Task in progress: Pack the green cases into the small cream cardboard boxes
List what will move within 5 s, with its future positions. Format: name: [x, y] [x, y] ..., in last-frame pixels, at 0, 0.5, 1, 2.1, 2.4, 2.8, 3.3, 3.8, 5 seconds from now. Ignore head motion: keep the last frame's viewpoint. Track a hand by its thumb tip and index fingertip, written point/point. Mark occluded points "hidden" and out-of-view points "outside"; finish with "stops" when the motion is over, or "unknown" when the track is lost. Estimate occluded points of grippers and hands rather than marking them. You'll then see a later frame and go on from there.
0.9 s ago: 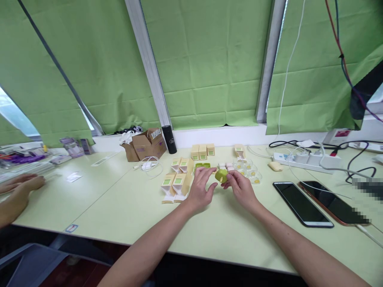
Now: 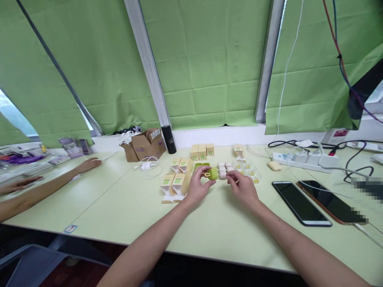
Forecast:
right hand: [228, 176]/[226, 178] [228, 179]/[224, 174] [227, 175]/[224, 175] [225, 174]/[225, 170] [224, 176]/[225, 169] [221, 176]/[222, 170] [221, 177]/[221, 169] [221, 173]/[221, 172] [219, 176]/[217, 175]

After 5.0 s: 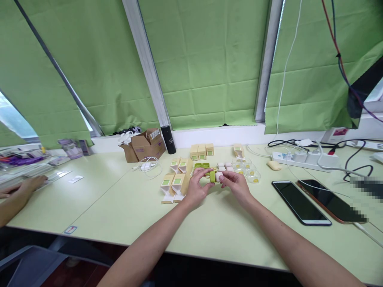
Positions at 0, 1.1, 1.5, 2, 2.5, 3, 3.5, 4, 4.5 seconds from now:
left hand: [213, 184]/[214, 171] [216, 184]/[215, 172] [215, 181]/[215, 166] [217, 182]/[215, 167] [214, 176]/[214, 165] [215, 179]/[218, 169] [216, 179]/[218, 169] [215, 178]/[217, 169] [221, 181]/[218, 167]

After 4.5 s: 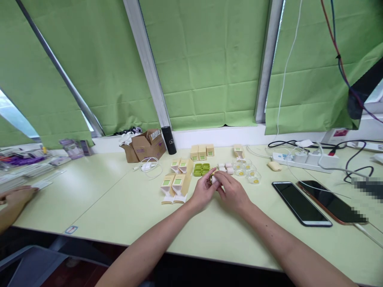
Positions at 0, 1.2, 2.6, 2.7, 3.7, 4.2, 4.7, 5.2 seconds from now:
green case: [212, 179] [212, 179] [218, 175] [218, 176] [215, 176] [206, 170] stops
small white insert: [215, 180] [214, 180] [220, 170] [220, 170] [213, 171] [210, 171] [207, 169] [207, 169]
clear plastic cover with yellow sticker: [254, 179] [254, 179] [254, 179] [254, 179] [254, 179] [243, 180] [232, 181] [222, 182]
left hand: [221, 181]/[218, 168] [221, 181]/[218, 169] [212, 182]/[217, 171] [212, 182]/[218, 172] [216, 183]/[215, 170] [207, 170]/[208, 173] [202, 167]/[205, 173] [201, 167]/[205, 173]
right hand: [220, 183]/[211, 174] [220, 184]/[211, 175] [221, 173]/[222, 170] [221, 173]/[222, 170] [224, 172]/[220, 177] [237, 175]/[239, 178] [245, 179]/[245, 182] [228, 184]/[220, 177]

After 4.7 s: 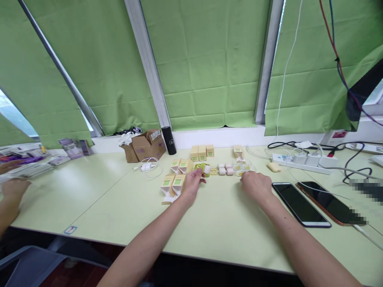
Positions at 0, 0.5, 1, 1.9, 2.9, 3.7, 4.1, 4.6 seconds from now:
green case: [205, 170] [205, 170] [204, 170] [205, 170] [206, 170] [211, 173] [212, 174] [214, 175]
small white insert: [207, 169] [207, 170] [207, 169] [207, 169] [209, 171] [213, 177] [214, 179] [215, 180]
clear plastic cover with yellow sticker: [233, 181] [222, 182] [221, 184] [224, 172] [221, 177] [217, 182] stops
left hand: [202, 168]/[206, 173] [201, 167]/[205, 174] [201, 167]/[206, 173] [201, 167]/[205, 173] [203, 169]/[206, 174] [210, 173]/[209, 177] [212, 174]/[211, 177] [213, 175]/[212, 177]
right hand: [245, 180]/[245, 182] [228, 184]/[220, 177] [225, 190]/[221, 177] [227, 171]/[226, 167] [223, 174]/[224, 169] [219, 179]/[219, 174] stops

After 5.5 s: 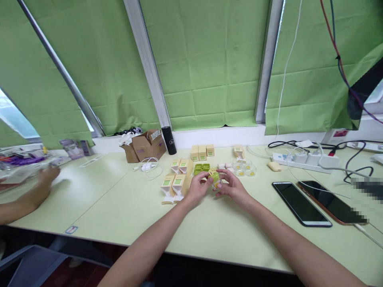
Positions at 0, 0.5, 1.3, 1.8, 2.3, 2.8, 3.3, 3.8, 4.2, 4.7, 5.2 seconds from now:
green case: [215, 177] [216, 177] [217, 175] [217, 174] [222, 171] [220, 171] [217, 176] [216, 177] [215, 177] [218, 185] [217, 186]
clear plastic cover with yellow sticker: [217, 184] [217, 184] [217, 182] [217, 180] [224, 178] [222, 175] [219, 173] [218, 172] [217, 182] [218, 191] [218, 192]
left hand: [215, 177]/[215, 178] [215, 177]/[215, 178] [218, 186]/[213, 172] [217, 184]/[212, 171] [206, 176]/[209, 177] [208, 175]/[208, 178] [216, 183]/[213, 170] [217, 185]/[214, 171] [217, 184]/[215, 173] [220, 192]/[219, 181] [220, 193]/[219, 182]
right hand: [216, 184]/[217, 172] [216, 184]/[217, 171] [218, 179]/[219, 170] [221, 176]/[220, 169] [226, 172]/[224, 170] [226, 172]/[225, 166] [218, 183]/[224, 165] [218, 185]/[223, 166] [220, 184]/[222, 169] [228, 181]/[228, 169] [229, 179]/[228, 169]

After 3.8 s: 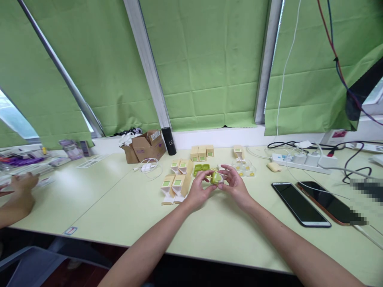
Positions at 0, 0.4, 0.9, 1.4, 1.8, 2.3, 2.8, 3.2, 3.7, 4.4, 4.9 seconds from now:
green case: [216, 178] [215, 178] [217, 185] stops
clear plastic cover with yellow sticker: [218, 173] [217, 183] [218, 192] stops
small cream cardboard box: [238, 152] [238, 152] [238, 152] [238, 152] [238, 152] [238, 152] [238, 151] [232, 138] [204, 149] [211, 160] [218, 173]
left hand: [217, 186]/[214, 172] [217, 185]/[215, 173] [220, 193]/[219, 181] [219, 194]/[219, 183] [218, 190]/[217, 177] [202, 176]/[206, 176] [204, 175]/[208, 176] [205, 174]/[209, 174] [211, 162]/[211, 157] [214, 170]/[211, 161] [222, 180]/[215, 167]
right hand: [217, 185]/[222, 167] [220, 185]/[222, 169] [228, 182]/[228, 169] [228, 179]/[227, 169] [231, 172]/[228, 167] [242, 158]/[242, 158] [238, 156]/[239, 156] [235, 153]/[240, 142] [219, 174]/[217, 155] [231, 178]/[224, 173] [230, 182]/[227, 165]

